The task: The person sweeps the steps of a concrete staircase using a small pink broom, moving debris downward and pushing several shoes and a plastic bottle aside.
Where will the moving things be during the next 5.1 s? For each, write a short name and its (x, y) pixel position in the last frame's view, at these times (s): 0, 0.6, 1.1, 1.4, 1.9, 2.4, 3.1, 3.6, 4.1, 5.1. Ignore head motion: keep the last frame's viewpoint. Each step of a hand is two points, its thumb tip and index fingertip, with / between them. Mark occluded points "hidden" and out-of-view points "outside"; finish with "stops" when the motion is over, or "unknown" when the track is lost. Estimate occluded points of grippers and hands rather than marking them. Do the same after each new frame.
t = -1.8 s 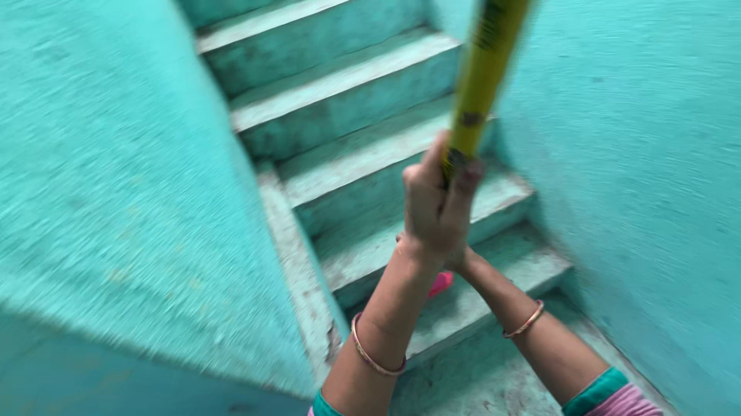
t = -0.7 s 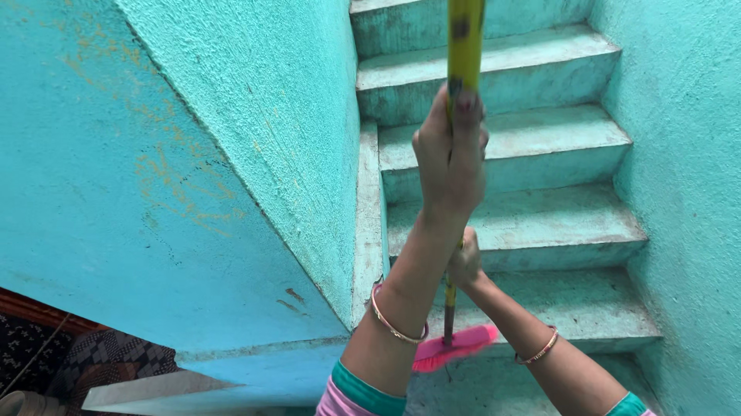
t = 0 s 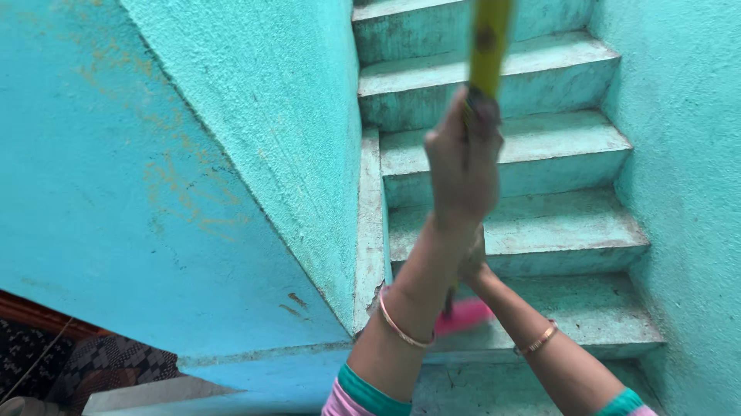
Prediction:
pink broom with yellow handle: (469, 168) (491, 157) (524, 157) (595, 160) (740, 192) outside outside outside outside outside
left hand: (487, 112)/(500, 121) (513, 129)/(518, 135) (563, 111)/(565, 123) (645, 129)/(638, 130) outside outside outside outside outside outside
right hand: (447, 231)/(448, 236) (444, 228)/(451, 243) (475, 240)/(471, 238) (508, 238)/(512, 240) (578, 240)/(580, 245) (628, 242)/(629, 249) (693, 255)/(693, 266) (704, 257)/(704, 271) (691, 273)/(690, 289) (722, 356)/outside

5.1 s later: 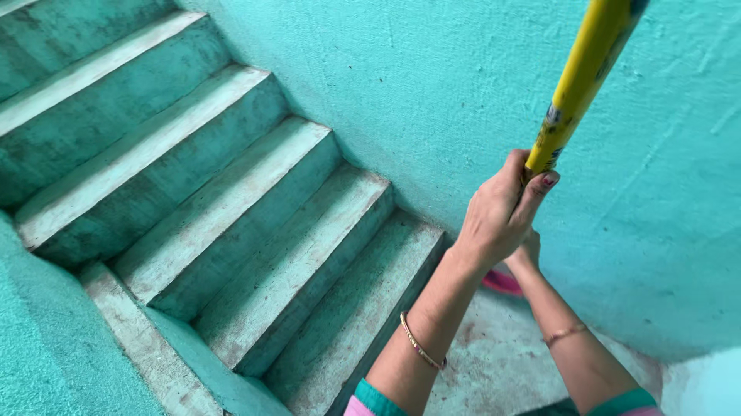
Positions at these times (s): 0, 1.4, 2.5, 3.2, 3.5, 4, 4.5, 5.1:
pink broom with yellow handle: (536, 168) (454, 164) (359, 223) (282, 270) (263, 296) (346, 252) (512, 229) (629, 204)
left hand: (544, 180)/(529, 165) (460, 178)/(461, 166) (359, 244)/(356, 237) (251, 338)/(252, 322) (228, 336)/(240, 326) (320, 305)/(315, 290) (521, 291)/(515, 264) (680, 244)/(662, 237)
right hand: (490, 230)/(502, 225) (433, 248)/(434, 227) (375, 338)/(371, 318) (317, 360)/(313, 340) (329, 384)/(342, 390) (365, 350)/(370, 349) (440, 293)/(443, 291) (526, 270)/(530, 266)

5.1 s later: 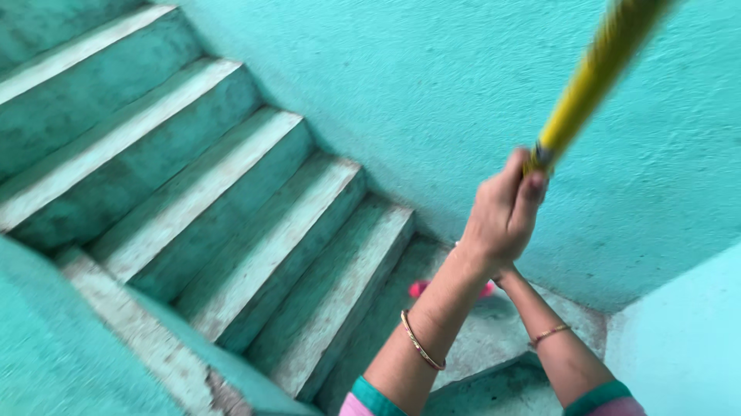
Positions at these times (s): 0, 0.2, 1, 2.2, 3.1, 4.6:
pink broom with yellow handle: (536, 165) (545, 159) (560, 141) outside outside (694, 348)
left hand: (540, 173)/(539, 176) (557, 158)/(554, 163) (589, 127)/(582, 133) outside outside outside
right hand: (470, 239)/(474, 235) (479, 241)/(482, 243) (488, 234)/(490, 231) (615, 267)/(617, 265) (673, 391)/(659, 376) (617, 360)/(627, 360)

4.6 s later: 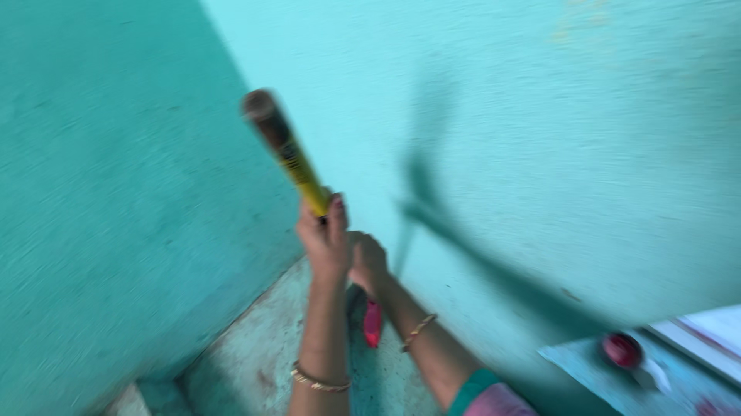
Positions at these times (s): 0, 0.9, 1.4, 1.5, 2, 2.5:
pink broom with yellow handle: (321, 211) (330, 196) (317, 229) (317, 214) (341, 244) (354, 232)
left hand: (336, 198)/(334, 200) (348, 187)/(341, 193) (337, 229)/(341, 228) (337, 232)/(344, 226) (315, 225)/(349, 227) (344, 235)/(375, 238)
right hand: (337, 252)/(341, 244) (343, 251)/(339, 241) (344, 274)/(345, 266) (345, 276)/(353, 267) (355, 298)/(361, 299) (361, 297)/(363, 296)

